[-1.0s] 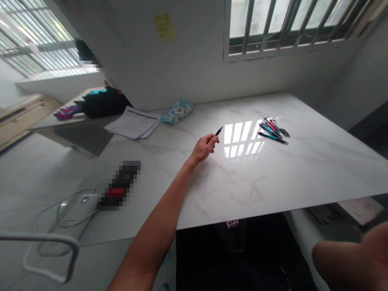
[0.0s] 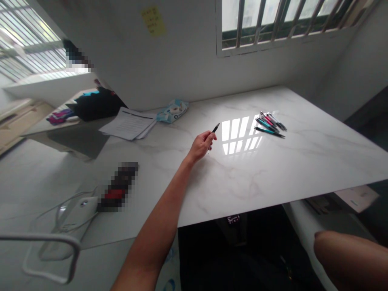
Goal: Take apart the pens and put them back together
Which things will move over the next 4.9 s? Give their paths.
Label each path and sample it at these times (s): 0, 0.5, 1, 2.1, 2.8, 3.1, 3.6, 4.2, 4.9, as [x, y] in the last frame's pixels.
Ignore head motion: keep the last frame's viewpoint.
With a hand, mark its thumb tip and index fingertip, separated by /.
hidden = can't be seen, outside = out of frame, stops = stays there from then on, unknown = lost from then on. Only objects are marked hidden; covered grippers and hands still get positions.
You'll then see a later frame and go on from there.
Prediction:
red pen barrel: [209, 137] [209, 137] [207, 135] [208, 140] [196, 134] [200, 134] [209, 140] stops
black pen grip section: [216, 128] [216, 128] [214, 125] [212, 128] [196, 123] [201, 124] [212, 129] [207, 130] [206, 129]
left hand: [217, 133]/[216, 140] [217, 133]/[216, 140] [215, 130]/[215, 135] [211, 128]/[211, 140] [198, 125]/[201, 133] [204, 126]/[205, 134] [215, 144]/[209, 146] [215, 144]/[216, 141] [217, 143]/[219, 137]

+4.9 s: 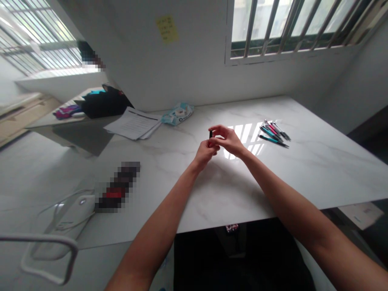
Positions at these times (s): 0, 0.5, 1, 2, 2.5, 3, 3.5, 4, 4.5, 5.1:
red pen barrel: [211, 145] [209, 144] [208, 144] [195, 141] [193, 139] [195, 139] [197, 140] [196, 138] [199, 139] [201, 138]
black pen grip section: [211, 134] [209, 136] [208, 133] [221, 140] stops
left hand: [221, 149]/[223, 143] [219, 149]/[213, 149] [218, 149]/[213, 149] [205, 143]/[195, 146] [203, 141]/[194, 144] [205, 141]/[195, 144] [206, 140]/[197, 144] [207, 134]/[199, 144] [197, 129]/[199, 143] [200, 130]/[201, 142]
right hand: [211, 141]/[209, 131] [211, 139]/[209, 130] [208, 137]/[206, 127] [220, 143]/[220, 136] [226, 148]/[220, 132] [227, 147]/[220, 133] [226, 147]/[220, 132] [225, 144]/[222, 132] [227, 138]/[225, 132] [218, 136]/[217, 135]

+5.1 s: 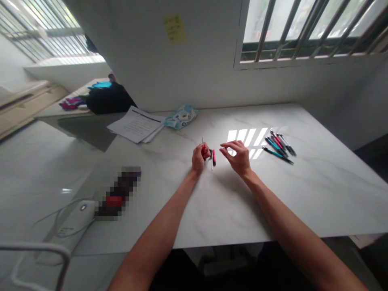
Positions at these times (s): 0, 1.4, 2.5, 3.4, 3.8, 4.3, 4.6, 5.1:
red pen barrel: [204, 150] [207, 152] [205, 148] [222, 152] [222, 149] [222, 148] [221, 144] [223, 147]
thin ink refill: [203, 141] [224, 147] [231, 160] [230, 159] [229, 158] hidden hidden hidden
left hand: [204, 142]/[204, 154] [217, 149]/[215, 153] [215, 149]/[214, 148] [224, 158]/[221, 155] [223, 153]/[221, 152] [222, 150]/[220, 149] [219, 147]/[222, 143] [222, 148]/[225, 143]
right hand: [222, 149]/[221, 147] [224, 147]/[224, 147] [234, 154]/[233, 153] [233, 154]/[229, 153] stops

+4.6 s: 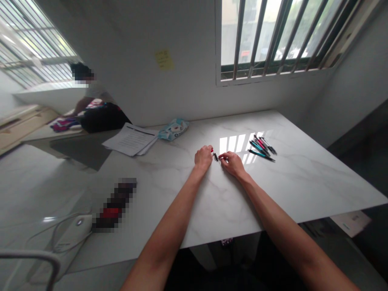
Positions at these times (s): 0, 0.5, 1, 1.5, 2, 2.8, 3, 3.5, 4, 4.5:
red pen barrel: [212, 150] [214, 153] [215, 155] [214, 154] [214, 154] [213, 154] [213, 154] [206, 155] [210, 154] [222, 154]
left hand: [210, 153]/[213, 150] [212, 154]/[215, 149] [214, 159]/[216, 151] [213, 157]/[216, 151] [212, 156]/[216, 147] [214, 157]/[215, 148] [214, 157]/[214, 148] [206, 149]/[214, 146] [207, 154]/[205, 150] [219, 161]/[216, 159]
right hand: [222, 159]/[219, 159] [223, 159]/[219, 159] [222, 159]/[219, 158] [222, 159]/[218, 158] [221, 159]/[218, 158] [221, 159]/[218, 158] [221, 160]/[218, 158] [208, 166]/[209, 164] [214, 160]/[213, 160] [223, 151]/[223, 154]

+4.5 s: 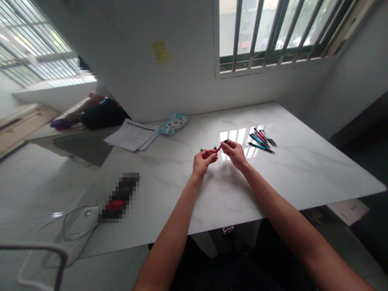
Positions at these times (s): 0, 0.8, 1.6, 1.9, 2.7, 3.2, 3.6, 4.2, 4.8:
red pen barrel: [221, 146] [223, 150] [220, 150] [218, 150] [218, 152] stops
teal pen barrel: [261, 148] [261, 148] [261, 148] [261, 148] [261, 148] [261, 148] [261, 148] [254, 146] [214, 168]
left hand: [218, 154]/[215, 152] [213, 153]/[210, 154] [214, 156]/[217, 155] [216, 155]/[217, 154] [210, 151]/[209, 148] [194, 157]/[194, 158] [195, 155]/[195, 156] [210, 159]/[210, 160] [210, 160]/[221, 163]
right hand: [222, 144]/[222, 146] [223, 152]/[224, 151] [221, 150]/[221, 152] [220, 150]/[221, 152] [220, 151]/[219, 153] [220, 152]/[218, 152] [219, 153]/[218, 153] [254, 146]/[252, 140] [213, 182]/[203, 187]

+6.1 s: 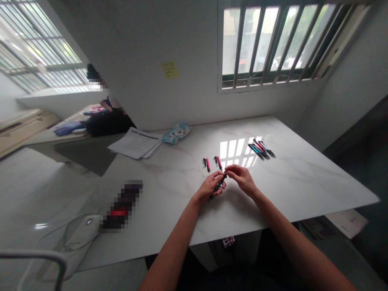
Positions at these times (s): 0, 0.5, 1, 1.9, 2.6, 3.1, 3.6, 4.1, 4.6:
teal pen barrel: [217, 188] [214, 188] [209, 176] [212, 173] [214, 174] [215, 175] [215, 173] [216, 173] [216, 176]
black pen grip section: [223, 179] [221, 178] [209, 164] hidden [214, 162] [216, 162] [215, 162] [216, 159] [225, 140]
left hand: [225, 175]/[225, 178] [221, 178]/[223, 182] [208, 166]/[214, 163] [216, 170]/[217, 177] [217, 170]/[220, 170] [219, 172]/[220, 171] stops
right hand: [227, 173]/[226, 171] [228, 169]/[229, 165] [223, 155]/[221, 152] [213, 163]/[221, 167] [215, 167]/[211, 157] [215, 167]/[212, 157] [215, 167]/[213, 160] [216, 165]/[213, 157] [224, 147]/[225, 134]

